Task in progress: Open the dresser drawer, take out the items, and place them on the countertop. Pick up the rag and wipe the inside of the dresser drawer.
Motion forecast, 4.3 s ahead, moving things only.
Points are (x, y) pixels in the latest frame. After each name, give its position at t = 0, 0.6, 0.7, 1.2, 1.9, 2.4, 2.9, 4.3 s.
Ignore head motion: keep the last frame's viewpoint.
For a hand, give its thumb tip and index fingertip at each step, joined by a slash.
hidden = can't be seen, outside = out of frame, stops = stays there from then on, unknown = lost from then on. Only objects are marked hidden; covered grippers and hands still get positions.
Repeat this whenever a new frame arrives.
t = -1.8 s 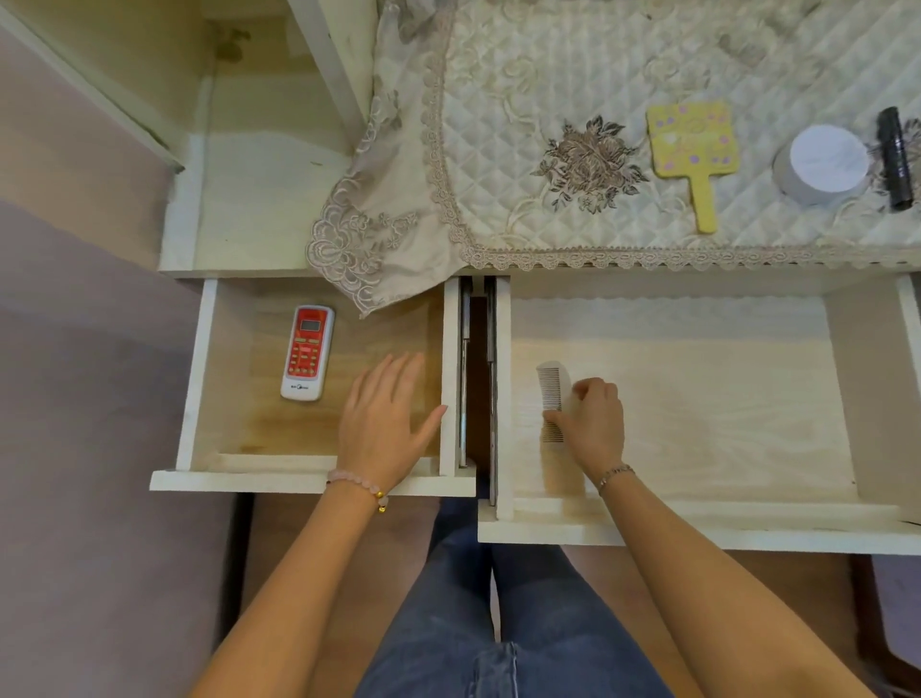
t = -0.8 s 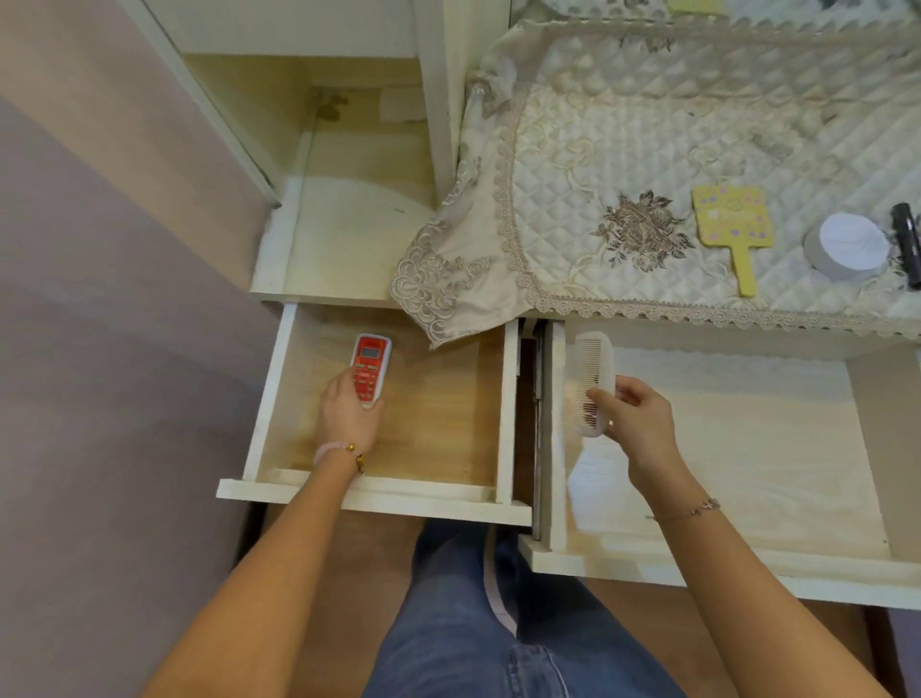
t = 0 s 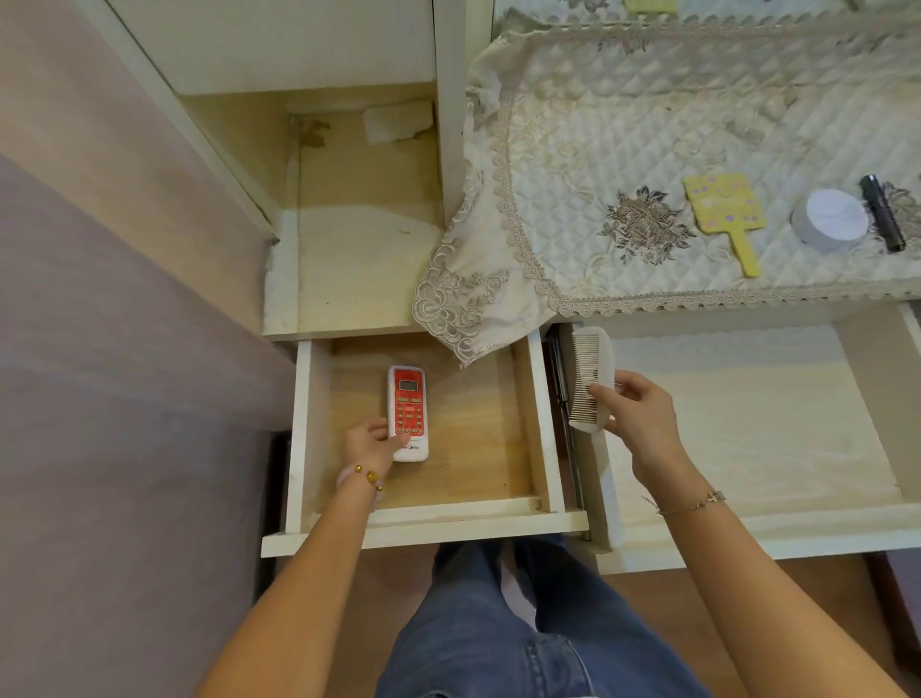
red and white remote control: (407, 412) (498, 324) (528, 291) (557, 222) (563, 226) (563, 226) (563, 226) hidden
cream comb: (590, 377) (662, 305) (668, 283) (652, 227) (646, 228) (646, 228) (646, 228) hidden
left hand: (408, 438)/(390, 424) (496, 359)/(479, 334) (522, 329)/(507, 302) (553, 252)/(538, 239) (549, 230)/(524, 212) (529, 288)/(491, 245) (488, 361)/(431, 314) outside
right hand: (593, 385)/(595, 373) (660, 332)/(653, 304) (668, 308)/(663, 281) (655, 240)/(652, 226) (674, 225)/(688, 198) (718, 262)/(743, 212) (683, 305)/(710, 240) outside

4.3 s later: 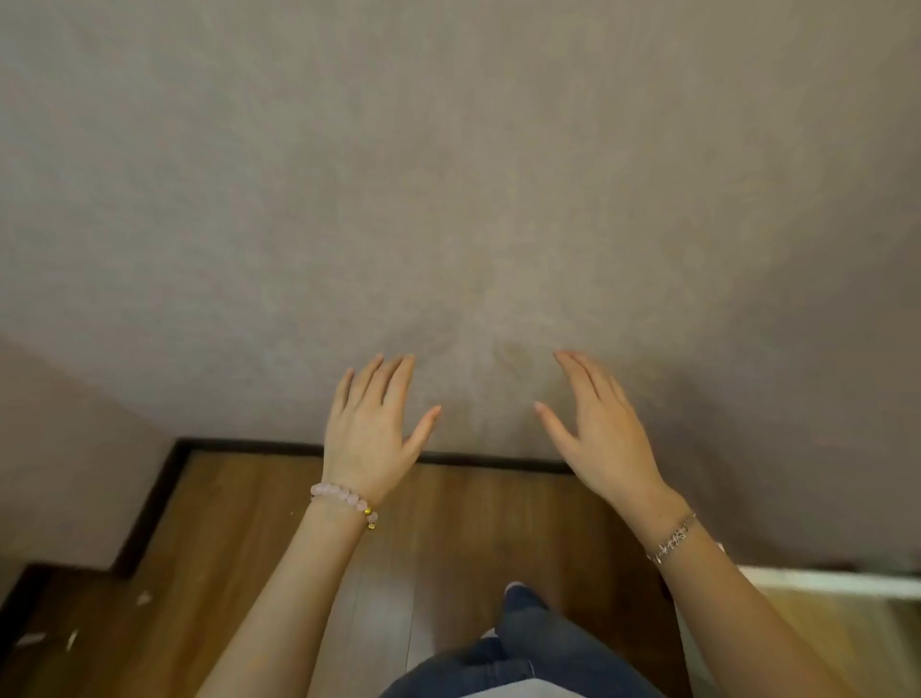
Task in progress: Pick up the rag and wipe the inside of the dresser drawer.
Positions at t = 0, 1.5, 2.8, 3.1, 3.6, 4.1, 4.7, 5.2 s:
left hand: (433, 405)/(404, 366) outside outside outside outside outside outside outside
right hand: (536, 399)/(558, 344) outside outside outside outside outside outside outside

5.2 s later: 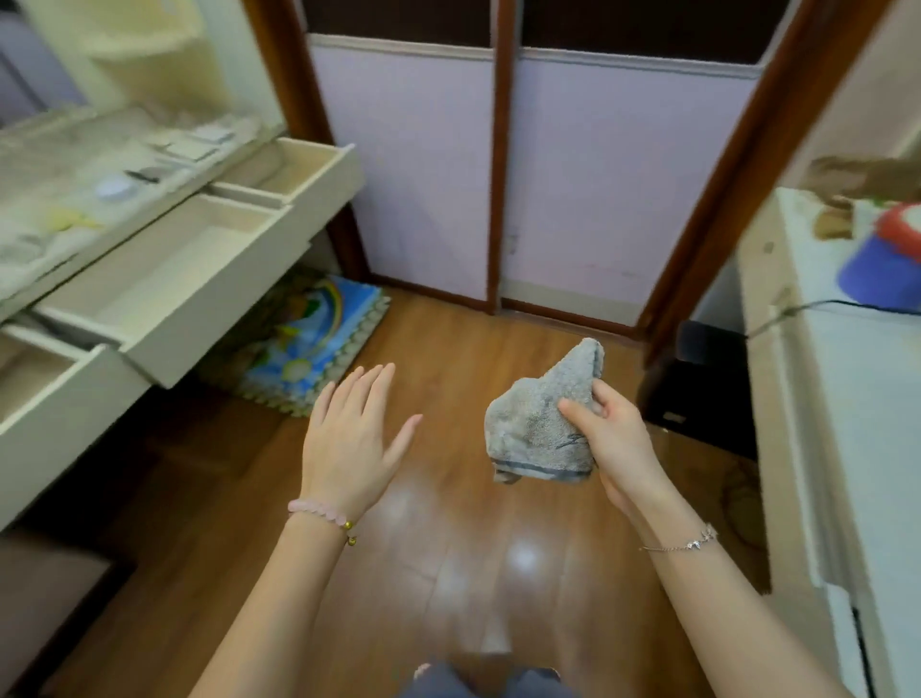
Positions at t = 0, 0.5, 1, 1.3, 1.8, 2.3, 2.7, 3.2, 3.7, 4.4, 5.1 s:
gray rag: (544, 419) (285, 443) (130, 412) (73, 380) outside outside outside outside outside outside outside
left hand: (415, 413)/(386, 374) (129, 498)/(96, 473) (7, 491)/outside outside outside outside outside outside outside outside outside
right hand: (559, 402)/(556, 378) (293, 419)/(287, 398) (140, 388)/(126, 379) (83, 363)/(73, 356) outside outside outside outside outside outside outside

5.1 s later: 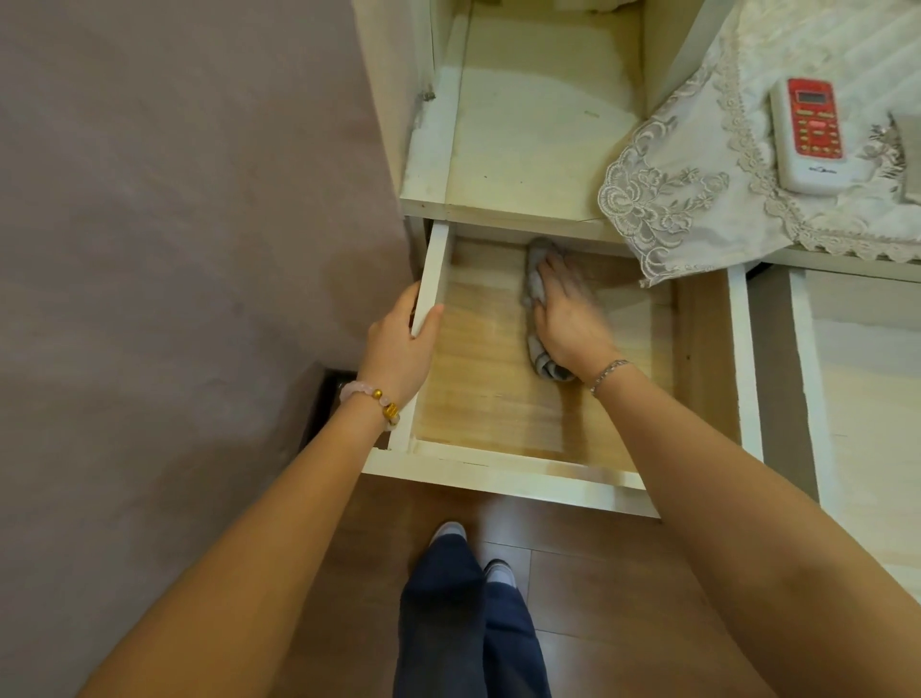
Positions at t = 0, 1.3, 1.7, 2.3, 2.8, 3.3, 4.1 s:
gray rag: (547, 312) (478, 368) (618, 373) (482, 395) (513, 417) (624, 391) (529, 361)
right hand: (537, 299)/(543, 265) (450, 371)/(444, 319) (606, 372)/(605, 322) (474, 407)/(449, 366) (526, 444)/(485, 428) (626, 380)/(609, 343) (519, 336)/(546, 306)

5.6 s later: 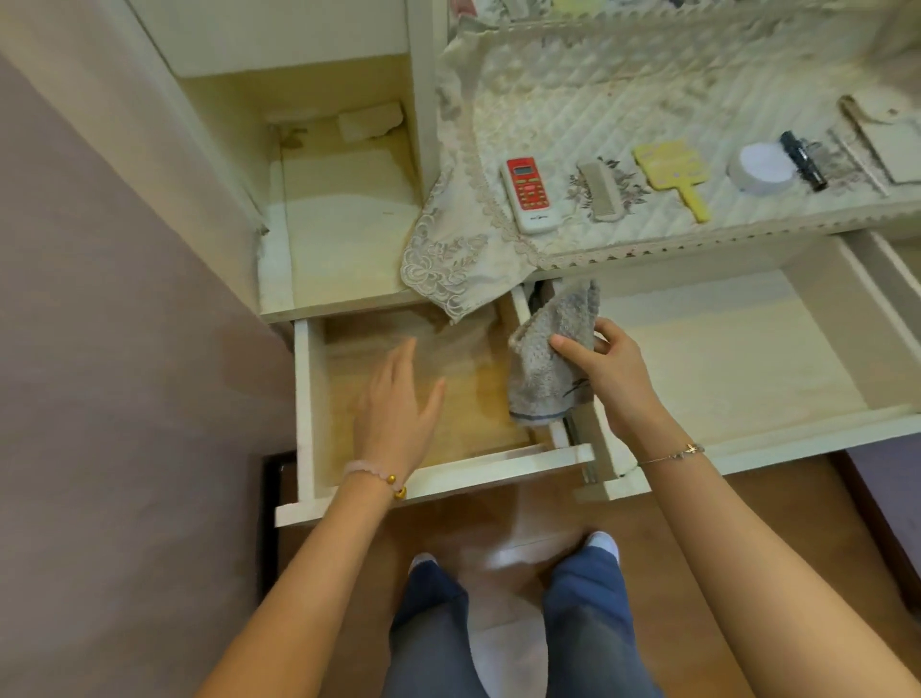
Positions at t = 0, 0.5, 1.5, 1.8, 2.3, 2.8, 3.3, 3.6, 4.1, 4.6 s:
gray rag: (550, 355) (724, 342) (643, 359) (615, 345) (586, 349) (655, 333) (760, 319) (776, 327) (722, 338) (610, 385)
left hand: (441, 373)/(409, 332) (649, 351)/(612, 317) (592, 337)/(567, 303) (593, 339)/(568, 304) (597, 338)/(569, 302) (603, 343)/(572, 306) (601, 356)/(577, 317) stops
right hand: (552, 337)/(563, 321) (729, 323)/(728, 309) (624, 367)/(640, 325) (597, 346)/(597, 315) (569, 348)/(556, 325) (652, 330)/(636, 311) (761, 306)/(757, 290) (774, 318)/(786, 294) (707, 336)/(713, 305) (592, 391)/(576, 359)

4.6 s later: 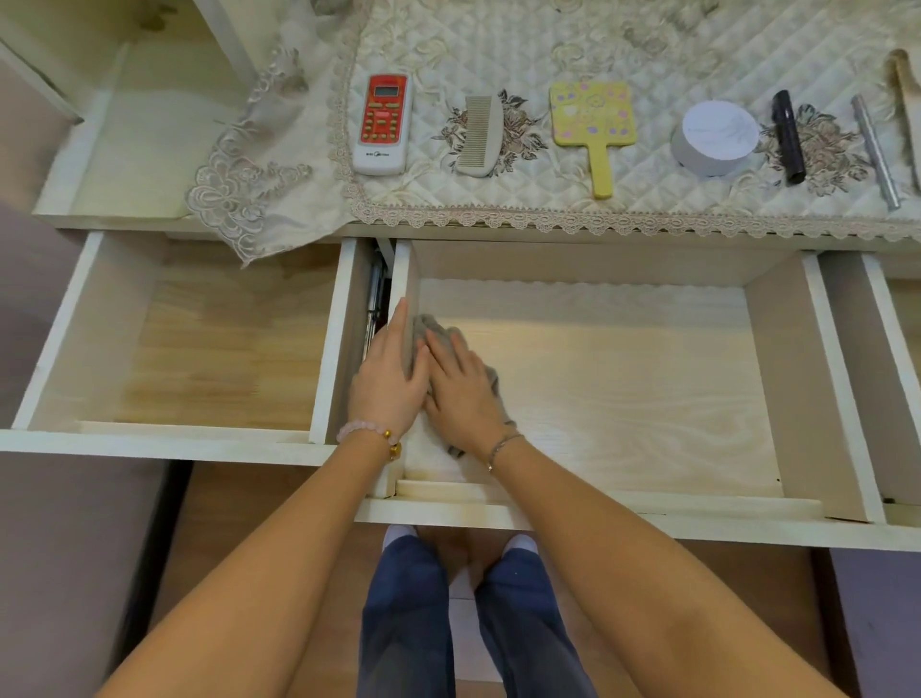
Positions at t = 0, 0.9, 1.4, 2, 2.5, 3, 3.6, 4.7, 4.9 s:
gray rag: (453, 383) (692, 408) (633, 414) (485, 442) (691, 435) (646, 387) (561, 398) (745, 402) (920, 411)
left hand: (423, 341)/(399, 291) (422, 347)/(400, 293) (422, 346)/(400, 294) (419, 345)/(401, 295) (420, 348)/(401, 296) (421, 347)/(402, 295) (418, 344)/(400, 293) (552, 379)/(519, 326) (718, 398)/(676, 346)
right hand: (422, 385)/(425, 343) (682, 408)/(680, 362) (618, 430)/(610, 381) (489, 465)/(449, 458) (706, 460)/(668, 411) (624, 387)/(627, 341) (556, 380)/(571, 343) (754, 377)/(768, 355) outside

